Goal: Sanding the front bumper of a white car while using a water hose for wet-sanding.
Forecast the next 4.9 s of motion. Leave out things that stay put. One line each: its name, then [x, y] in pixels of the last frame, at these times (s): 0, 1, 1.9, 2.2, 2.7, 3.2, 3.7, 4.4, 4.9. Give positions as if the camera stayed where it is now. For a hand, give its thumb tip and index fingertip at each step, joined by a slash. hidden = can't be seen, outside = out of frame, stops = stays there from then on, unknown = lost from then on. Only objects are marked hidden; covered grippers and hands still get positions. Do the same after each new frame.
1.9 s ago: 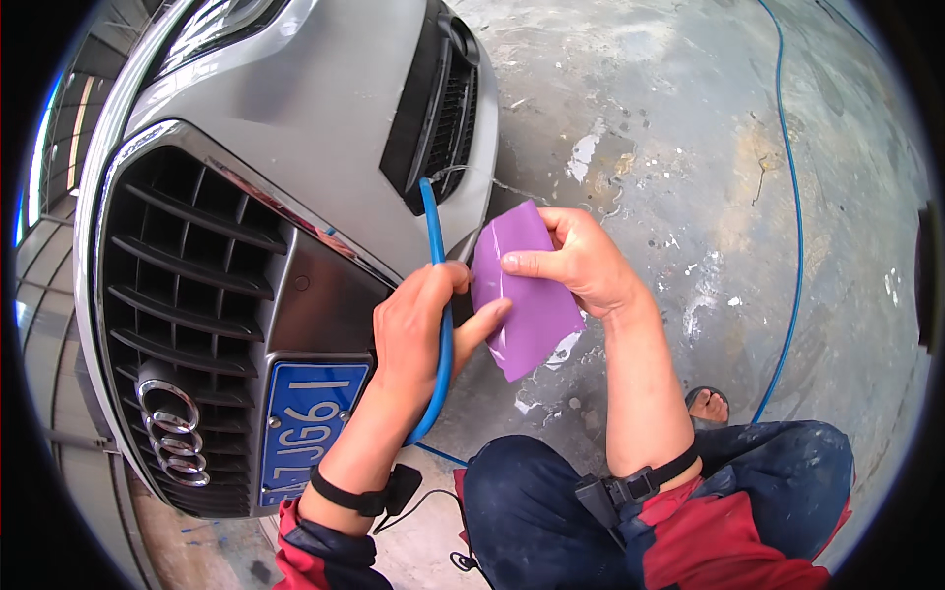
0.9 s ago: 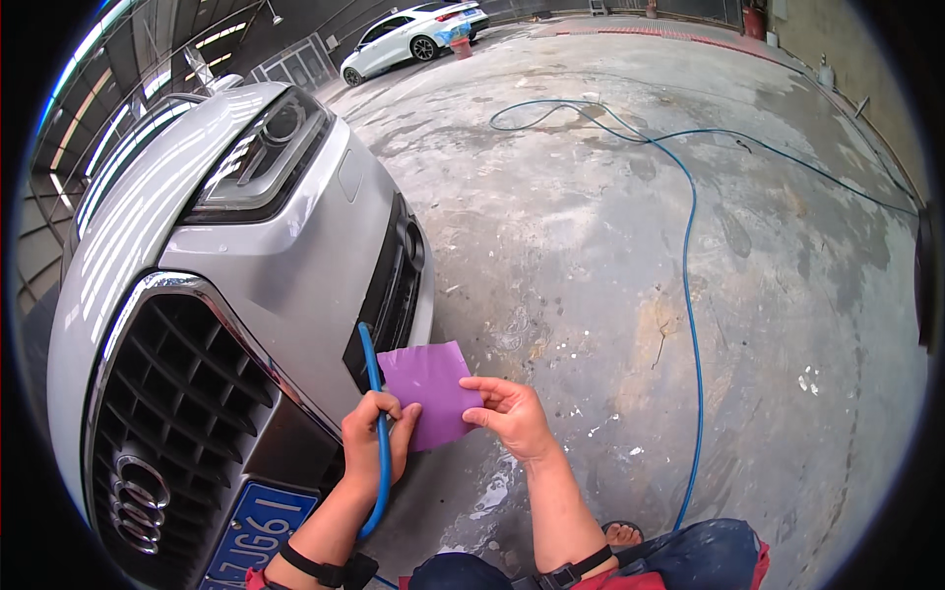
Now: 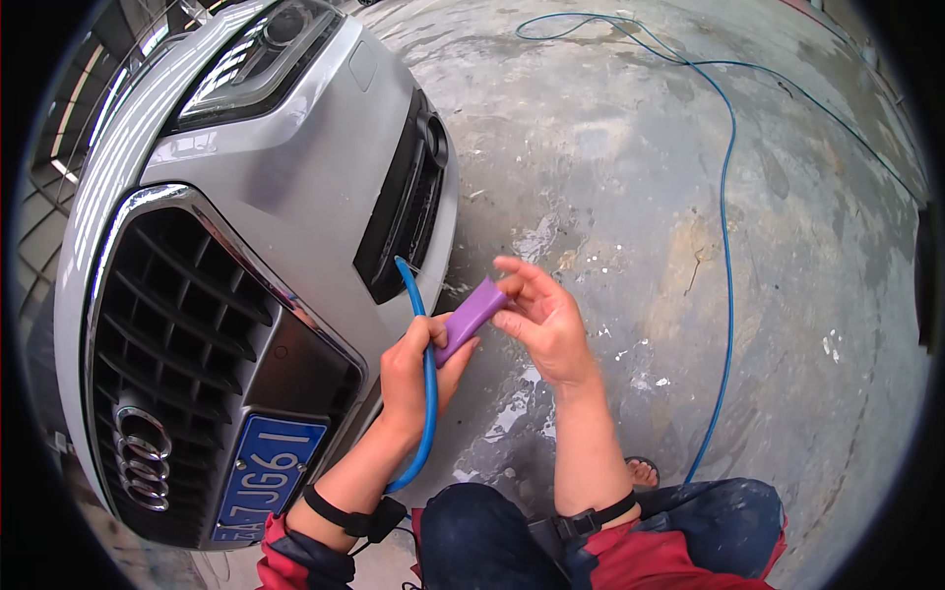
purple sandpaper sheet: [470, 317] [463, 350] [377, 393] [387, 387] [379, 387] [381, 390] stops
blue water hose: [428, 369] [301, 418] [272, 411] [268, 410] stops
left hand: [480, 346]/[439, 342] [337, 438]/[321, 410] [280, 453]/[274, 433] [275, 453]/[272, 431] [275, 451]/[274, 431] [274, 454]/[270, 430] [270, 452]/[263, 424] stops
right hand: [490, 321]/[491, 270] [456, 323]/[446, 325] [362, 401]/[371, 397] [370, 393]/[374, 387] [362, 397]/[367, 393] [362, 399]/[369, 394] [369, 393]/[372, 383] [364, 402]/[370, 396] [366, 397]/[367, 391]

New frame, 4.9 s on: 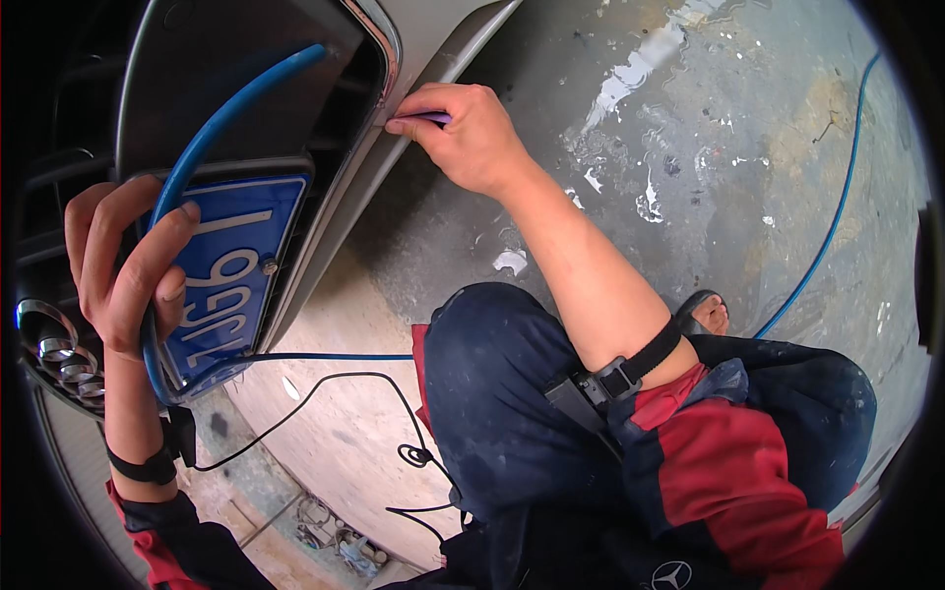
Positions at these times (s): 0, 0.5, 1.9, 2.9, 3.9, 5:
purple sandpaper sheet: [427, 118] [426, 119] [438, 89] [419, 118] [423, 105] outside
blue water hose: [177, 177] [185, 182] [185, 174] [198, 166] [189, 169] [183, 190]
right hand: [391, 126]/[393, 117] [390, 126]/[402, 120] [396, 109]/[400, 124] [397, 109]/[403, 113] [391, 101]/[400, 109] outside

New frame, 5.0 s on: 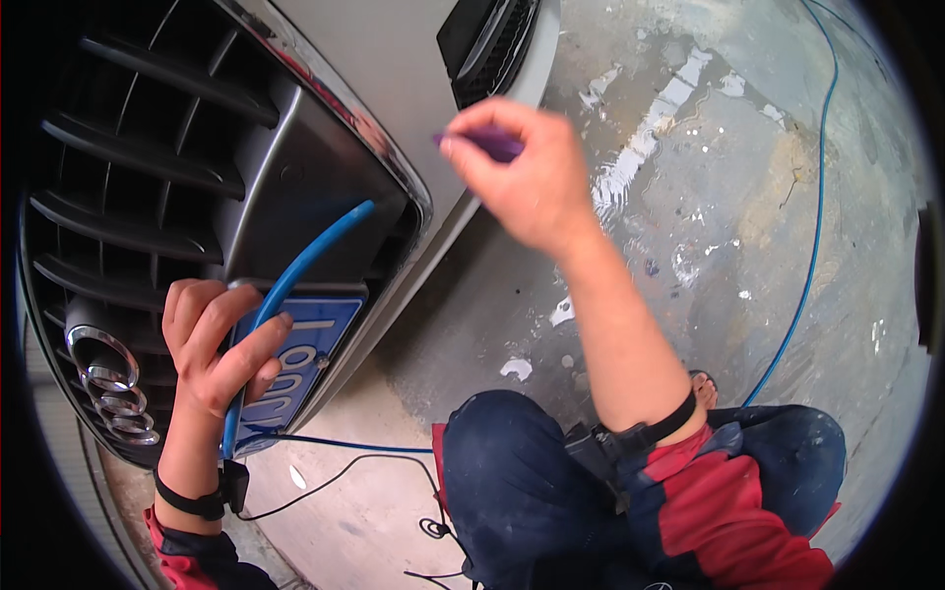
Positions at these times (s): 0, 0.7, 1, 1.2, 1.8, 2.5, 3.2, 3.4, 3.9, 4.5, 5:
purple sandpaper sheet: [490, 143] [451, 143] [425, 126] [437, 57] [384, 13] outside [463, 201] [447, 163] [453, 162] [446, 146] [445, 130]
blue water hose: [276, 295] [251, 290] [254, 306] [255, 314] [250, 309] [238, 316] [252, 297] [238, 310] [244, 309] [241, 307] [233, 309]
left hand: [294, 351]/[285, 320] [274, 376]/[261, 328] [283, 381]/[267, 334] [279, 379]/[269, 335] [279, 372]/[261, 334] [271, 387]/[254, 335] [279, 370]/[268, 323] [272, 372]/[259, 324] [274, 368]/[270, 323] [273, 382]/[262, 326] [271, 381]/[257, 328]
right hand: [451, 147]/[454, 140] [427, 136]/[436, 123] [417, 136]/[436, 128] [315, 21]/[358, 9] [329, 20]/[345, 13] outside [433, 180]/[443, 175] [413, 150]/[424, 145] [420, 153]/[430, 145] [404, 128]/[413, 123] [407, 127]/[421, 123]

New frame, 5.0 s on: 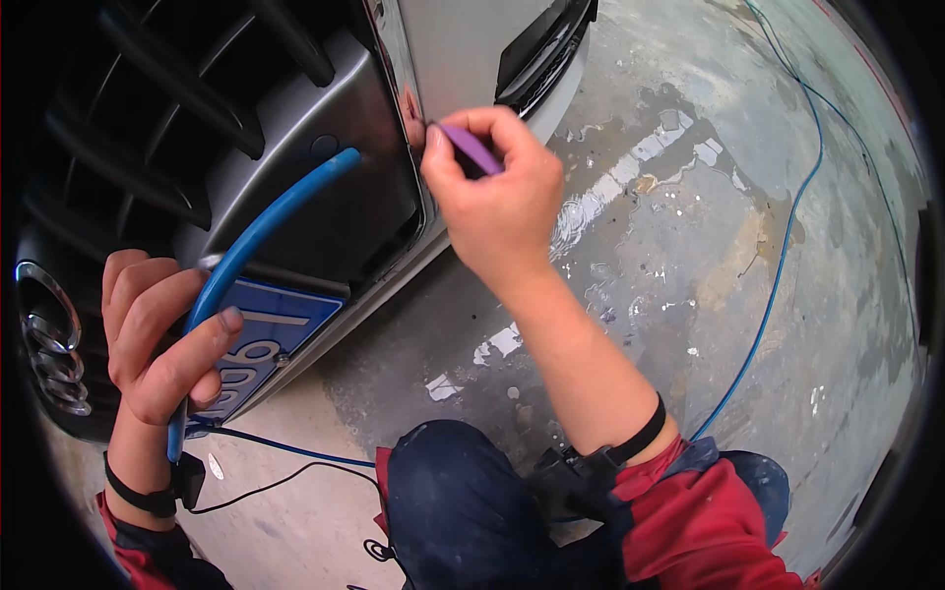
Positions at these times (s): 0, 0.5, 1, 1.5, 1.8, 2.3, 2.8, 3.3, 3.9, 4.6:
purple sandpaper sheet: [471, 150] [465, 71] [452, 237] [450, 238] [450, 273] [446, 259] [409, 289] [405, 293] [413, 285] [403, 279]
blue water hose: [216, 288] [213, 284] [227, 278] [185, 243] [243, 281] [217, 261] [213, 266] [218, 258] stops
left hand: [250, 381]/[240, 317] [235, 399]/[229, 309] [239, 384]/[239, 312] [183, 341]/[191, 274] [257, 378]/[250, 305] [207, 366]/[212, 292] [208, 365]/[213, 295] [212, 362]/[212, 290] [201, 365]/[206, 291] [199, 358]/[203, 288]
right hand: [435, 136]/[448, 136] [421, 62]/[444, 74] [431, 224]/[441, 226] [458, 185]/[445, 189] [431, 234]/[428, 240] [432, 221]/[429, 224] [392, 260]/[402, 259] [383, 271]/[393, 263] [392, 267]/[405, 253] [387, 278]/[405, 262]

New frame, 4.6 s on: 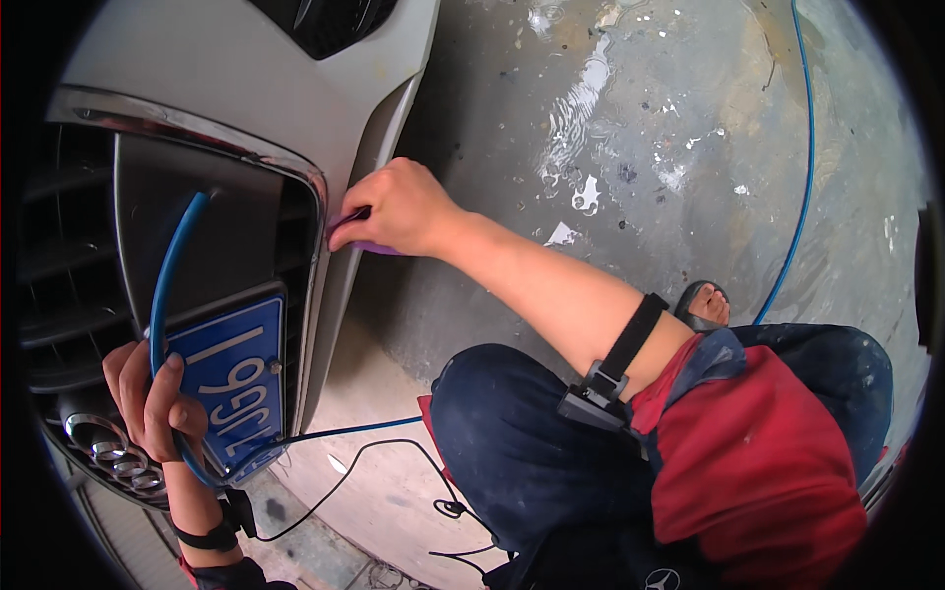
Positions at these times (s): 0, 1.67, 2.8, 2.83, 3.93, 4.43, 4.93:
purple sandpaper sheet: [359, 230] [353, 108] [371, 89] [367, 92] [425, 46] [434, 56] [444, 55]
blue water hose: [156, 324] [156, 277] stops
left hand: [181, 408]/[167, 351] [166, 375]/[161, 316] [164, 371]/[159, 309] [163, 372]/[158, 311] [166, 372]/[159, 315] stops
right hand: [340, 238]/[355, 212] [338, 158]/[366, 101] [360, 125]/[392, 84] [358, 127]/[389, 86] [419, 62]/[400, 71] [435, 57]/[416, 67] [449, 36]/[441, 43]

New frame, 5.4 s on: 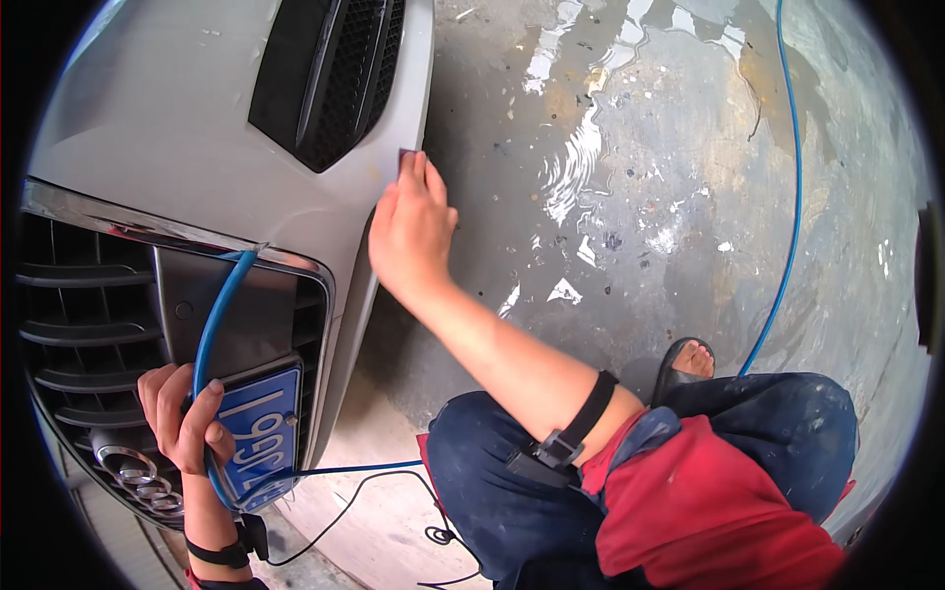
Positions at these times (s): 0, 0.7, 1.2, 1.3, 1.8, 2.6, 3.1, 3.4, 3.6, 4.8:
purple sandpaper sheet: [405, 161] [373, 145] [388, 129] [384, 128] [334, 203] [287, 147] [289, 132] [273, 117] [282, 150] [241, 143]
blue water hose: [202, 354] [201, 358] [200, 358] [199, 359] [200, 359] [173, 359] [179, 365] [178, 367] [187, 368] [185, 354]
left hand: [220, 426]/[209, 381] [221, 429]/[210, 381] [222, 431]/[211, 384] [223, 428]/[212, 382] [219, 430]/[207, 386] [205, 445]/[190, 392] [214, 444]/[200, 391] [217, 443]/[201, 392] [218, 442]/[202, 392] [202, 437]/[192, 387]
right hand: [398, 177]/[413, 155] [393, 189]/[382, 139] [401, 168]/[386, 131] [404, 163]/[387, 128] [354, 236]/[325, 189] [303, 179]/[285, 131] [311, 165]/[291, 126] [294, 157]/[273, 114] [293, 174]/[274, 127] [268, 194]/[255, 122]

